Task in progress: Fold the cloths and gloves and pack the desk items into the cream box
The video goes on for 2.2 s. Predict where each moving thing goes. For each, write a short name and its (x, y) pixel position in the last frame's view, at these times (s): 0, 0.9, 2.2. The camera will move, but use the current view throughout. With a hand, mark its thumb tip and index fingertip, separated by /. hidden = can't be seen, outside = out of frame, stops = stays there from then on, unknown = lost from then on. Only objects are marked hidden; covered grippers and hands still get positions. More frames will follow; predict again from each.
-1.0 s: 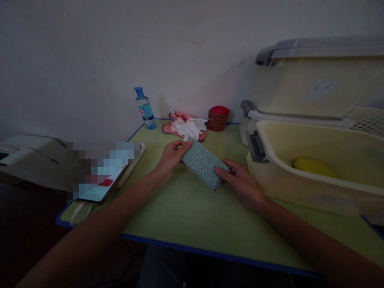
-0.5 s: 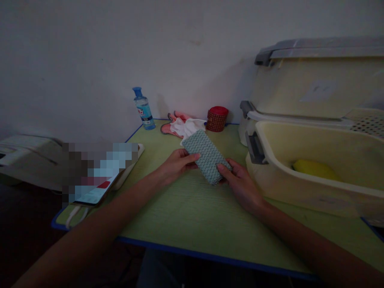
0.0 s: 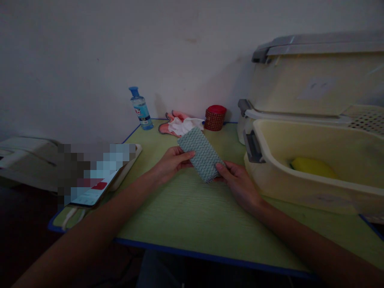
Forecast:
green patterned sponge: (202, 154) (200, 154) (217, 124)
left hand: (198, 152)/(198, 151) (197, 153)/(197, 152) (213, 115)/(214, 115)
right hand: (214, 163)/(209, 169) (213, 164)/(207, 170) (220, 166)/(221, 188)

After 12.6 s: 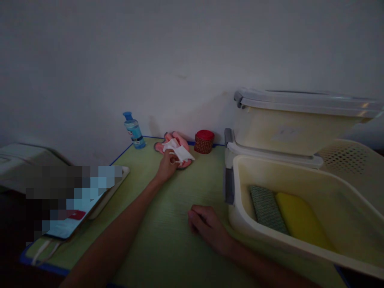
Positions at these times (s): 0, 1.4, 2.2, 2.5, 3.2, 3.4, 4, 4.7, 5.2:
white glove: (178, 151) (177, 190) hidden hidden (188, 208) (190, 204) (189, 203) (188, 204) (185, 205)
left hand: (178, 163)/(176, 150) (188, 186)/(187, 172) unknown
right hand: (187, 210)/(193, 228) (191, 209)/(189, 208) (196, 213)/(188, 214) (193, 215)/(187, 218) (187, 229)/(180, 234) (188, 220)/(184, 223) (184, 228)/(178, 229) (182, 232)/(176, 231) (184, 235)/(174, 235)

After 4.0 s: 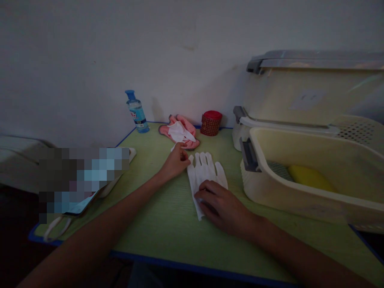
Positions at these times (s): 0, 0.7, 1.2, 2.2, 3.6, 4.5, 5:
white glove: (206, 178) (204, 179) (201, 180) (199, 181) (195, 184) (193, 186) (192, 186)
left hand: (189, 161)/(188, 147) (188, 157)/(182, 144) (189, 156)/(188, 148) (183, 156)/(184, 146) (185, 157)/(185, 158) (185, 153)/(186, 156) (185, 157)/(184, 156)
right hand: (201, 202)/(196, 204) (201, 205)/(193, 205) (203, 207)/(192, 208) (204, 208)/(193, 210) (204, 212)/(192, 215) stops

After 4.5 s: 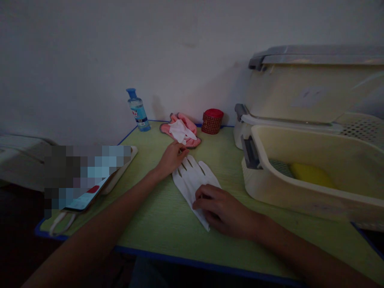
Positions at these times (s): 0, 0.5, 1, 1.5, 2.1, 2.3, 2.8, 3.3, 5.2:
white glove: (194, 183) (194, 184) (193, 185) (194, 185) (193, 188) (193, 188) (198, 183) (200, 177) (193, 183)
white glove: (181, 132) (181, 132) (181, 132) (181, 132) (181, 132) (181, 132) (181, 132) (181, 132) (200, 162)
left hand: (187, 151)/(187, 154) (187, 155)/(185, 154) (185, 154)/(184, 154) (191, 158)/(191, 160) (208, 174)/(212, 167) (209, 182)/(215, 167) (204, 170)/(205, 156) (205, 182)/(205, 160) (190, 145)/(191, 153)
right hand: (205, 209)/(193, 213) (205, 210)/(193, 215) (204, 210)/(193, 215) (204, 210)/(193, 215) (204, 210)/(194, 215) (202, 210)/(194, 215) (215, 190)/(208, 192) (205, 188)/(210, 169) (209, 184)/(212, 159)

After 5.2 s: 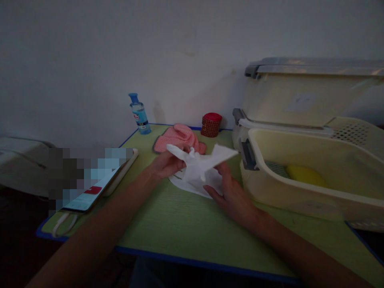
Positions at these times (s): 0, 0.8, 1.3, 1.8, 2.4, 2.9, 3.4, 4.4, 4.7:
white glove: (193, 185) (192, 172) stops
white glove: (200, 164) (208, 194) (212, 193) (210, 195) (215, 194) (213, 187) (208, 191) (198, 175) (196, 175)
pink cloth: (179, 138) (179, 138) (179, 138) (172, 135) (173, 138) stops
left hand: (190, 147)/(191, 156) (182, 147)/(181, 140) (192, 155)/(193, 155) (177, 144)/(177, 141) (215, 184)/(217, 179) (210, 172)/(200, 168) (212, 173)/(204, 162) (189, 160)/(189, 158) (186, 168)/(189, 157)
right hand: (208, 186)/(211, 161) (218, 192)/(213, 184) (217, 186)/(218, 192) (215, 188)/(215, 191) (220, 184)/(216, 183) (223, 170)/(215, 174) (217, 171)/(211, 174) (215, 177)/(219, 157) (214, 181)/(208, 172)

